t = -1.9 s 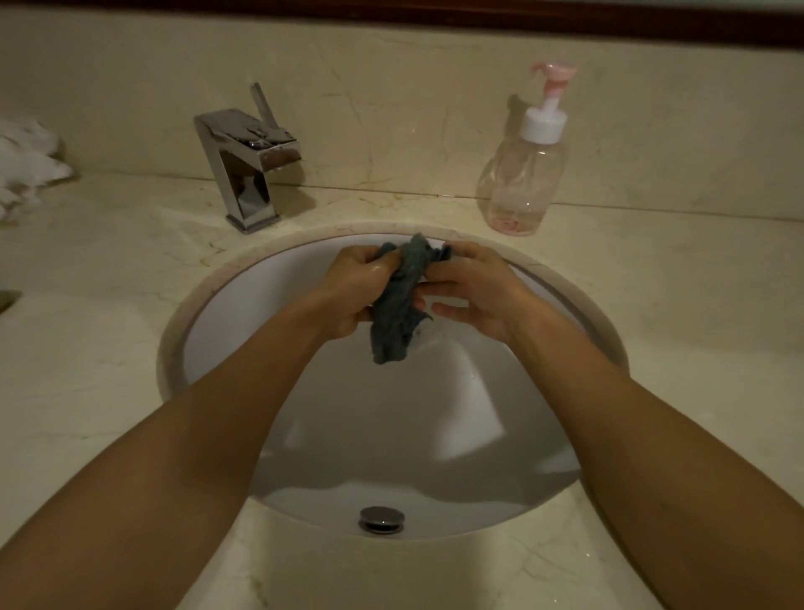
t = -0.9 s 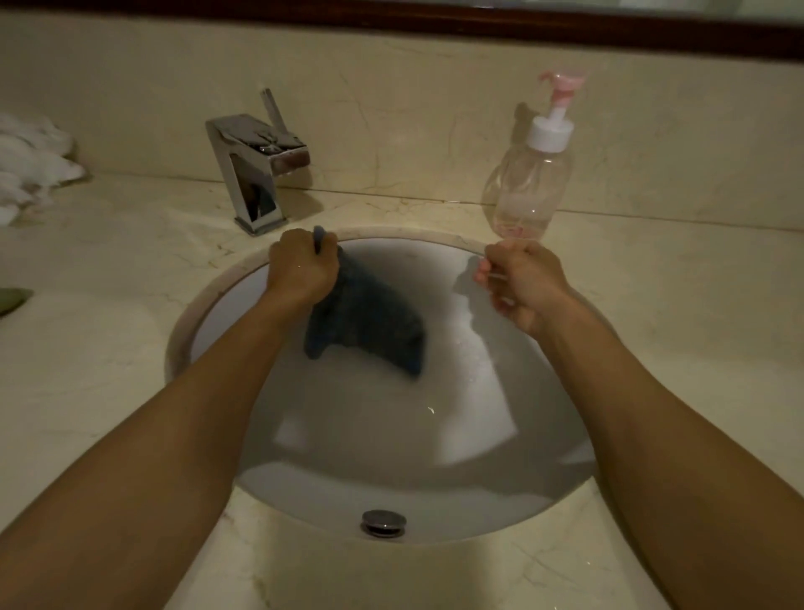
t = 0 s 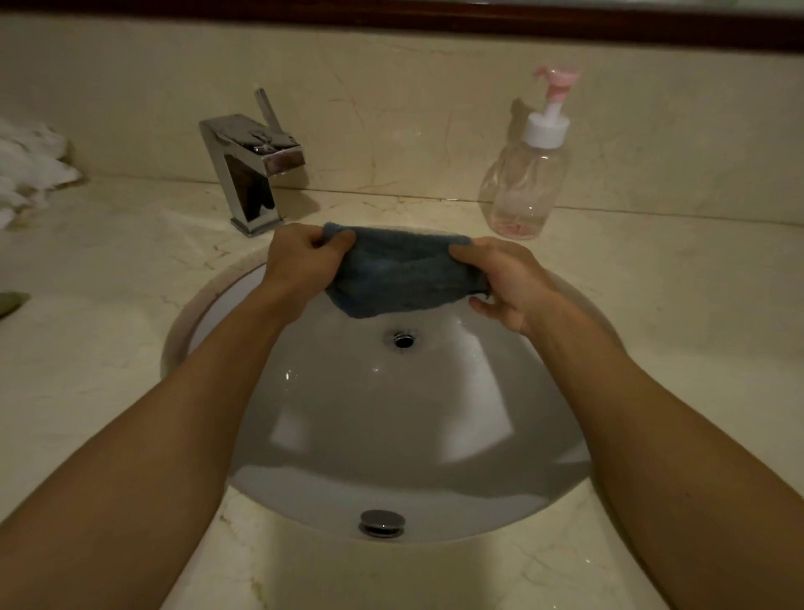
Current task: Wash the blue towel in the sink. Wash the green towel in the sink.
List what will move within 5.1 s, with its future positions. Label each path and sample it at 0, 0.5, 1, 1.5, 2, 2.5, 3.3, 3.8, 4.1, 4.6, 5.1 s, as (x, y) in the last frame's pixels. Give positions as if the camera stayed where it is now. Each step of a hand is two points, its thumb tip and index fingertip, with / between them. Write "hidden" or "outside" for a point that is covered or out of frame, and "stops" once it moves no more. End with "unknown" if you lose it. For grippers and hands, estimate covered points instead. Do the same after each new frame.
blue towel: (400, 269) (394, 274) (401, 280) (413, 318) (402, 265) (477, 250) outside outside outside hidden hidden
green towel: (10, 303) (10, 303) (10, 303) (10, 303) (10, 303) hidden hidden hidden hidden outside outside
left hand: (348, 230)/(347, 238) (310, 226)/(306, 232) (346, 254)/(345, 242) (397, 256)/(387, 271) (415, 272)/(409, 251) (454, 215)/(472, 207) outside outside (569, 367)/(551, 308) outside outside/(2, 297)
right hand: (451, 248)/(457, 252) (468, 243)/(466, 222) (480, 251)/(475, 241) (441, 263)/(447, 271) (409, 268)/(389, 278) (502, 201)/(479, 228) outside outside (650, 377)/(656, 304) (19, 371)/(37, 292) (49, 320)/(49, 306)

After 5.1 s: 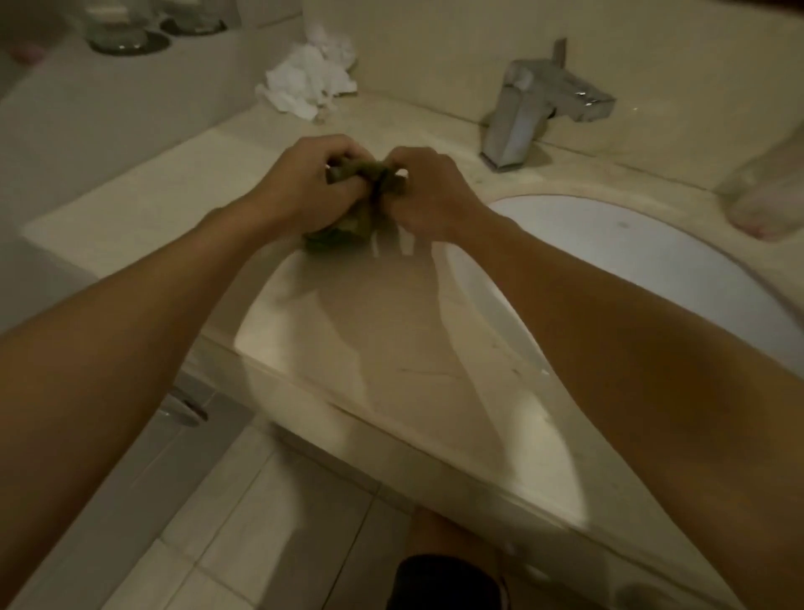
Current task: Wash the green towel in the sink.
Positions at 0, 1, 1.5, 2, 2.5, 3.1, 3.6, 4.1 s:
green towel: (354, 204) (579, 320) (576, 313) (586, 316) stops
chrome faucet lever: (560, 53) (560, 53) (560, 53) (560, 53) (560, 53) (572, 59) (569, 70) (569, 70)
left hand: (363, 181)/(370, 172) (579, 329)/(572, 291) (579, 319)/(573, 283) (568, 232)/(560, 218) (562, 66)/(532, 45) (560, 72)/(538, 55) (692, 131)/(666, 74) outside/(787, 159)
right hand: (385, 198)/(381, 188) (587, 323)/(581, 300) (580, 316)/(579, 297) (597, 241)/(604, 225) (547, 63)/(570, 41) (551, 58)/(571, 46) (689, 143)/(711, 125) outside

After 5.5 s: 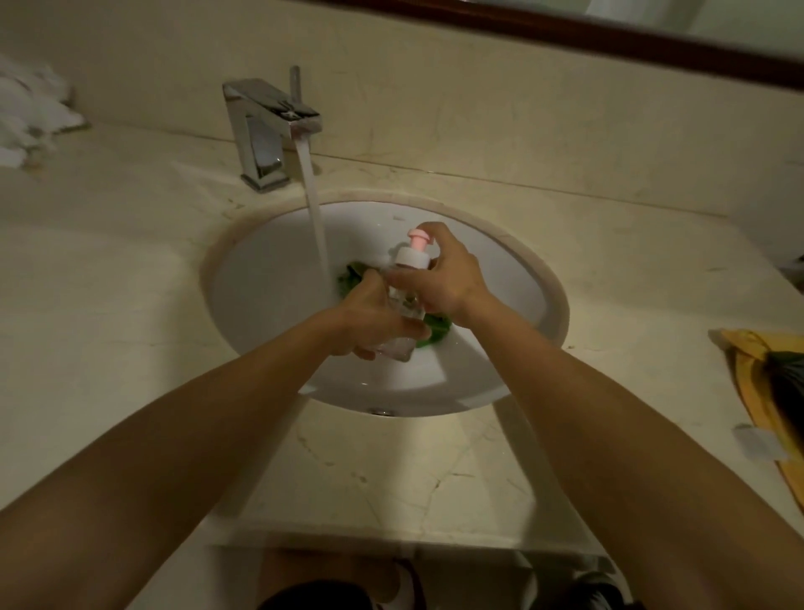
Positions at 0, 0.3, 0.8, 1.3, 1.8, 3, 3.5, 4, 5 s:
green towel: (430, 327) (430, 327) (430, 327) (430, 327) (430, 327) (397, 289) (396, 298) (395, 309) (380, 285)
clear soap bottle with pink pump: (406, 299) (422, 280) (509, 180) (522, 161) stops
left hand: (430, 329)/(407, 285) (440, 306)/(413, 267) (519, 197)/(496, 164) (536, 178)/(509, 152) (409, 270)/(419, 256) (395, 237)/(407, 244) (395, 240)/(408, 248) (376, 270)/(361, 241) (377, 226)/(389, 240)
right hand: (383, 271)/(410, 231) (406, 260)/(468, 185) (501, 169)/(522, 160) (520, 156)/(550, 145) (475, 265)/(490, 245) (405, 217)/(405, 220) (401, 223)/(397, 231) (410, 269)/(422, 264) (387, 225)/(381, 233)

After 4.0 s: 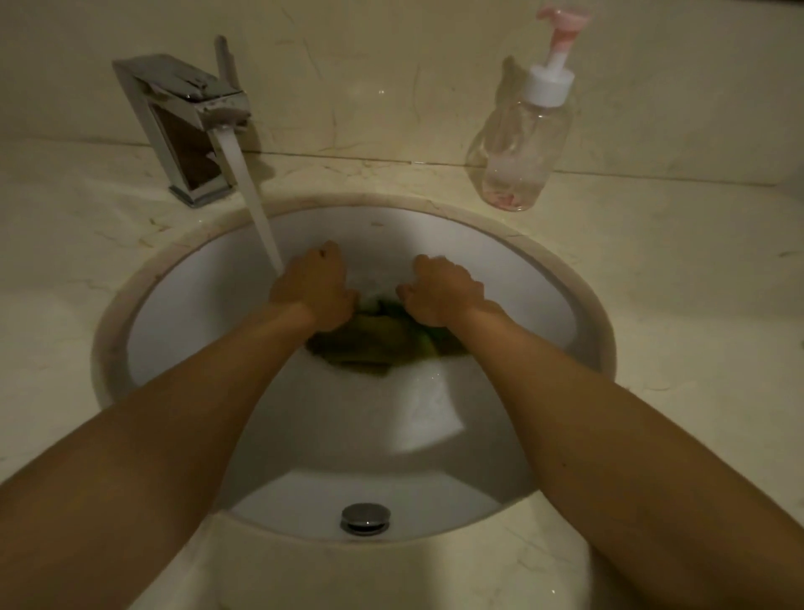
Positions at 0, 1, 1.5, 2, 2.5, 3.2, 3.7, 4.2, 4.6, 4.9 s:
green towel: (383, 337) (360, 312) (383, 318) (389, 323) (378, 348) (380, 297) (361, 297) (380, 330) (365, 319) (365, 319)
left hand: (355, 290)/(334, 256) (350, 237)/(368, 252) (391, 252)/(412, 266) (381, 237)/(406, 251) (368, 306)/(361, 296) (362, 262)/(375, 287) (359, 238)/(374, 250) (377, 318)/(370, 318) (295, 269)/(299, 266) (114, 35)/(118, 63)
right hand: (398, 286)/(413, 277) (361, 235)/(355, 245) (385, 225)/(371, 246) (390, 227)/(374, 250) (391, 323)/(396, 316) (380, 241)/(385, 257) (367, 229)/(366, 235) (380, 318)/(395, 317) (357, 212)/(368, 223) (217, 43)/(268, 54)

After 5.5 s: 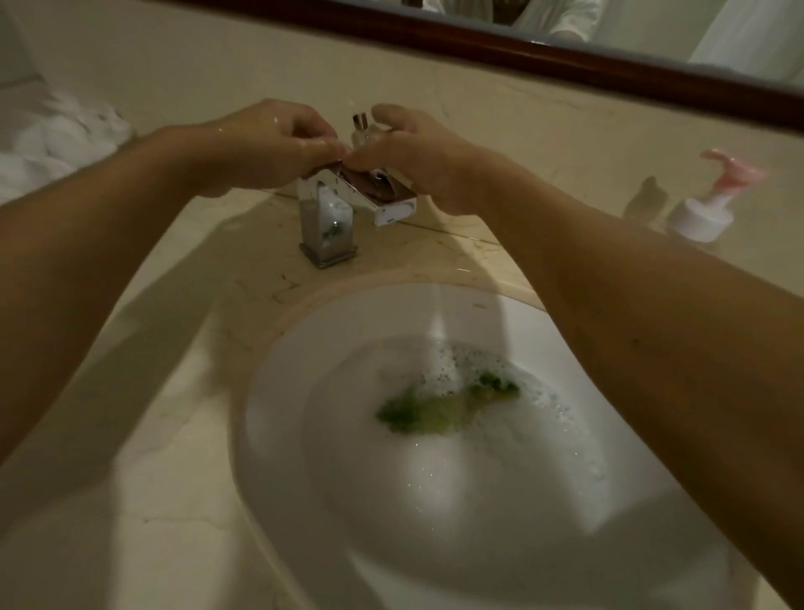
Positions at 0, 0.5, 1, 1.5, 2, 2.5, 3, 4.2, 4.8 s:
green towel: (445, 405) (445, 405) (466, 399) (474, 374) (481, 419) (449, 399) (447, 401) (451, 390) (482, 408)
left hand: (347, 141)/(345, 142) (454, 232)/(444, 191) (450, 453)/(433, 425) (478, 345)/(477, 355) (496, 333)/(508, 334) (473, 302)/(476, 308) (463, 338)/(450, 346) (458, 317)/(461, 324) (483, 303)/(497, 310)
right hand: (342, 165)/(378, 118) (489, 274)/(513, 231) (487, 441)/(470, 387) (486, 345)/(473, 353) (499, 318)/(487, 325) (485, 321)/(474, 317) (469, 338)/(483, 330) (473, 334)/(467, 334) (489, 315)/(460, 329)

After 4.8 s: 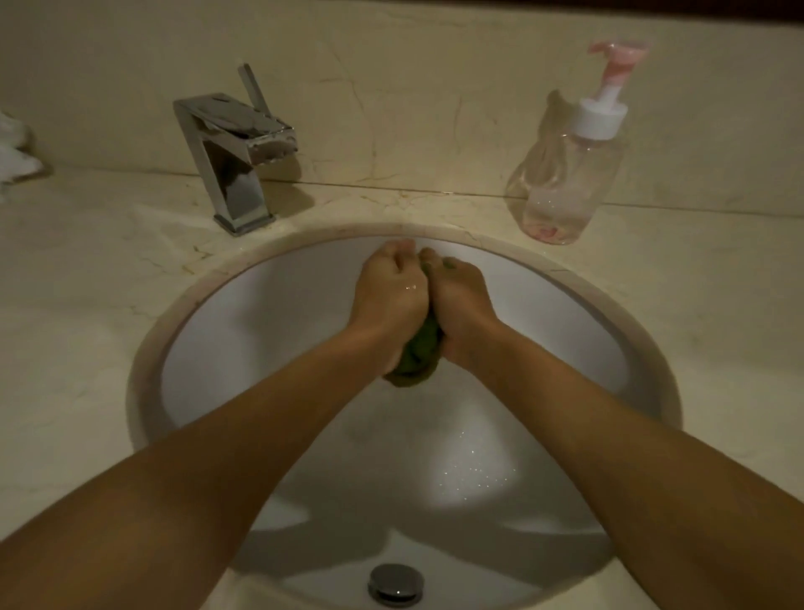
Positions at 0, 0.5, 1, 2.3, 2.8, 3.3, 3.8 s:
green towel: (420, 348) (420, 344) (388, 344) (423, 357) (395, 357) (414, 356) (408, 369)
left hand: (401, 241)/(417, 247) (408, 245)/(424, 251) (379, 254)/(393, 265) (382, 395)/(384, 346) (397, 264)/(416, 284) (411, 266)/(420, 260) (389, 326)/(367, 311)
right hand: (410, 253)/(387, 274) (426, 266)/(402, 288) (392, 269)/(381, 290) (414, 334)/(411, 342) (403, 275)/(392, 278) (417, 266)/(397, 282) (426, 321)/(446, 290)

